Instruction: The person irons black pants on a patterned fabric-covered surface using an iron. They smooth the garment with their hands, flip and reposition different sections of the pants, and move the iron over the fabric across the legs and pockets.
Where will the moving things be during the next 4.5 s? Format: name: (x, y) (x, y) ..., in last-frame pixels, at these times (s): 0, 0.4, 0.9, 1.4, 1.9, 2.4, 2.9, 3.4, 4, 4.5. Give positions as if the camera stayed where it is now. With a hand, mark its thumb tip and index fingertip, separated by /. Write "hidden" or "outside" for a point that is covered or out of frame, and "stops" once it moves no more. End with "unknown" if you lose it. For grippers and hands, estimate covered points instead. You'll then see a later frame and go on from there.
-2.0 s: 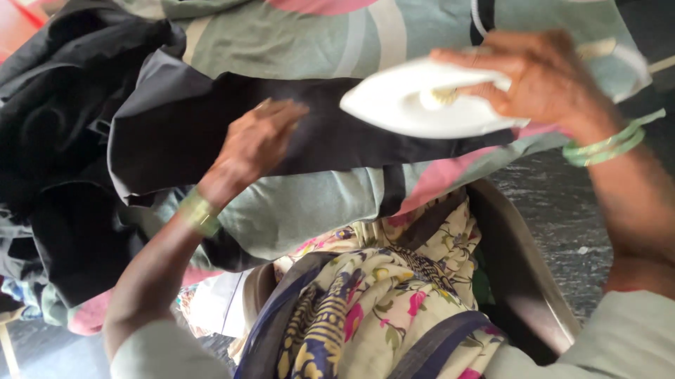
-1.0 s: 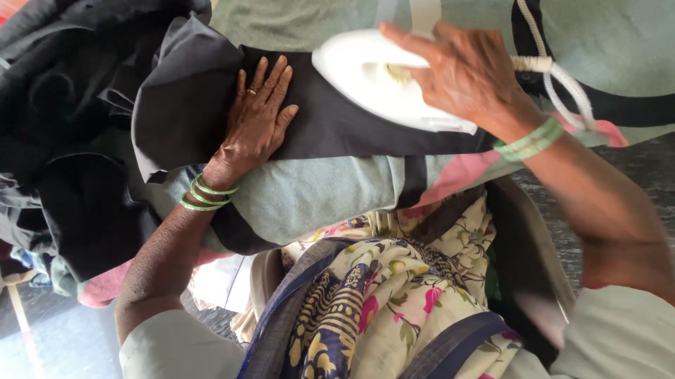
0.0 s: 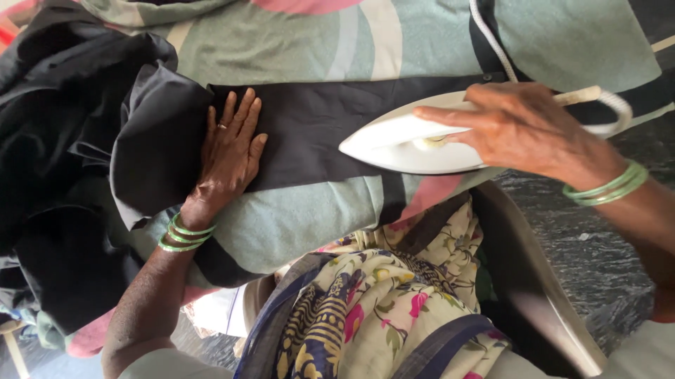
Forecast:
white electric iron: (427, 135) (408, 85) (386, 125) (390, 159) (519, 76) (469, 155) (574, 158) (597, 123) (562, 113) (461, 78)
left hand: (263, 137)/(256, 101) (264, 137)/(258, 100) (263, 132)/(252, 96) (243, 137)/(236, 104) (271, 144)/(267, 110) (354, 141)/(362, 109) (427, 149)/(442, 110) (470, 130)/(483, 114) (481, 192)/(477, 142) (495, 193)/(488, 141)
right hand: (454, 133)/(421, 110) (432, 75)/(406, 33) (395, 119)/(371, 80) (415, 145)/(373, 131) (555, 71)/(569, 40) (500, 159)/(472, 135) (604, 164)/(600, 123) (639, 129)/(667, 87) (591, 117)/(603, 76) (486, 70)/(459, 47)

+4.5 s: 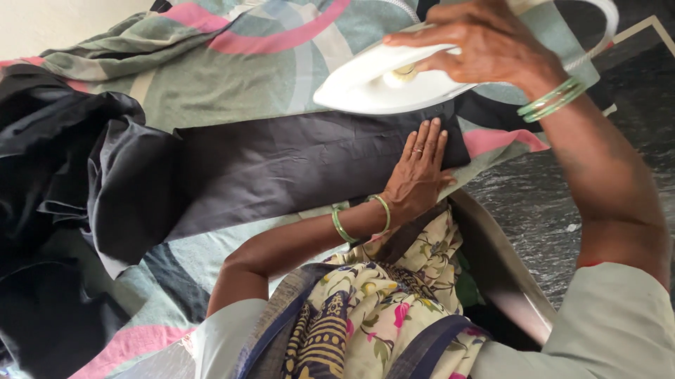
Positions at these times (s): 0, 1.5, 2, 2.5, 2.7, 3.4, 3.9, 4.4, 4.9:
white electric iron: (401, 74) (358, 104) (337, 134) (313, 142) (338, 143) (307, 116) (315, 166) (289, 156) (299, 0)
left hand: (455, 179)/(441, 131) (415, 223)/(421, 183) (246, 148)/(243, 118) (240, 137)/(237, 106) (242, 137)/(238, 107) (222, 139)/(213, 107) (218, 140)/(207, 108) (277, 159)/(264, 121) (310, 197)/(297, 148)
right hand: (423, 64)/(394, 45) (380, 100)/(340, 85) (365, 129)/(325, 118) (340, 136)/(296, 124) (374, 129)/(337, 127) (343, 100)/(302, 72) (338, 159)/(302, 142) (418, 101)/(393, 62) outside

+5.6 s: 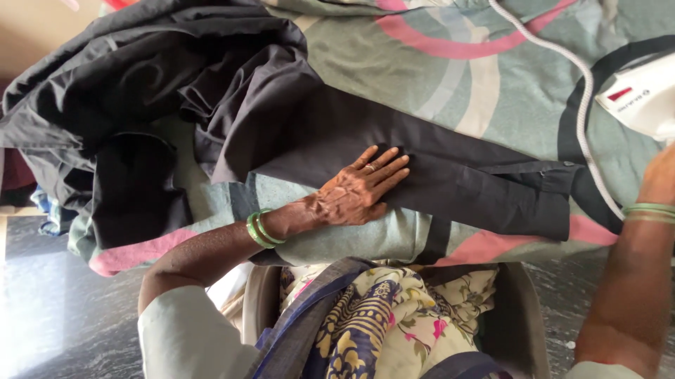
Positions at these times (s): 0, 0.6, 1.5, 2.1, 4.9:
white electric iron: (646, 97) (623, 93) stops
black garment (pants): (232, 111) (243, 113) (237, 113) (238, 118) (373, 74)
left hand: (385, 209)/(405, 169) (391, 205)/(424, 183) (220, 116)/(216, 96) (288, 125)/(281, 85) (280, 34)/outside
right hand: (666, 111)/(659, 103) (671, 133)/(667, 126) (488, 168)/(498, 160) (434, 154)/(441, 97) (552, 58)/(571, 50)

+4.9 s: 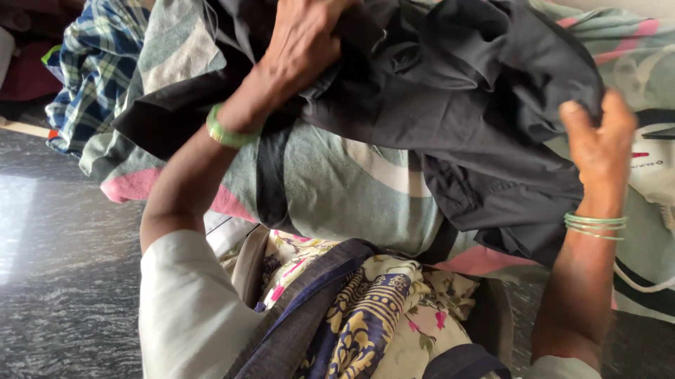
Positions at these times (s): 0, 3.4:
black garment (pants): (406, 89) (441, 123)
left hand: (331, 30)/outside (502, 50)/(507, 31)
right hand: (568, 115)/(585, 112) (489, 126)/(550, 39)

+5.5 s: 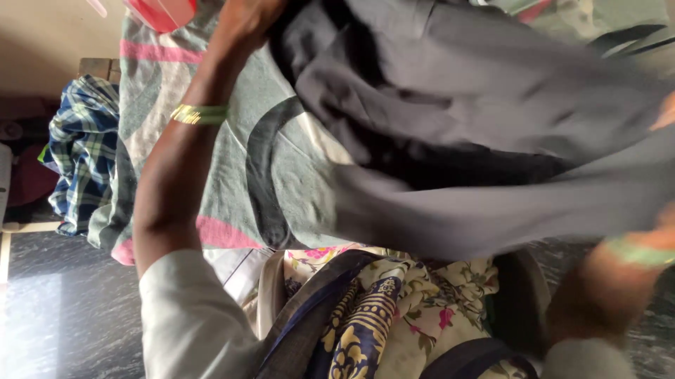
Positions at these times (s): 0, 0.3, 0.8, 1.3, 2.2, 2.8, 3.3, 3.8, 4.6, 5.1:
black garment (pants): (454, 121) (415, 106) (379, 114) (359, 100) (334, 103) (304, 85) (280, 91) (282, 94) (310, 78) (327, 80)
left hand: outside outside (266, 139)/(283, 130) (199, 69)/(226, 47) outside (186, 91)/(212, 80) (176, 105)/(190, 97) (240, 193)/(233, 191) (78, 65)/(89, 38) (325, 139)/(318, 100)
right hand: (541, 200)/(550, 182) (500, 112)/(516, 67) (472, 158)/(490, 82) (491, 40)/(507, 40) (346, 229)/(340, 207) (439, 75)/(476, 28) (447, 66)/(450, 42) (398, 96)/(398, 72) (598, 80)/(593, 76) (575, 108)/(594, 96)

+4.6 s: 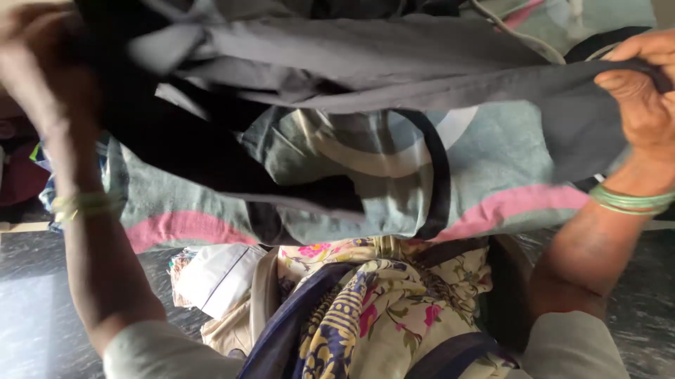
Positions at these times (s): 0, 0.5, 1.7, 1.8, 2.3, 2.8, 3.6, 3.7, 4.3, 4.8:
black garment (pants): (306, 74) (323, 76) (307, 85) (305, 85) (311, 76) (306, 66) (309, 110) (303, 100) (202, 0) (312, 58)
left hand: (76, 61)/(86, 35) (323, 136)/(315, 97) (375, 137)/(386, 114) (368, 126)/(379, 109) (297, 108)/(306, 76) (199, 69)/(192, 35) (98, 138)/(115, 128) (80, 109)/(102, 103) outside (187, 144)/(201, 132)
right hand: (600, 76)/(596, 72) (576, 105)/(596, 92) (514, 110)/(503, 95) (512, 104)/(509, 83) (586, 110)/(579, 96) (577, 122)/(575, 112) (540, 160)/(537, 123) (498, 138)/(499, 91) (492, 23)/(486, 5) (588, 86)/(566, 70)

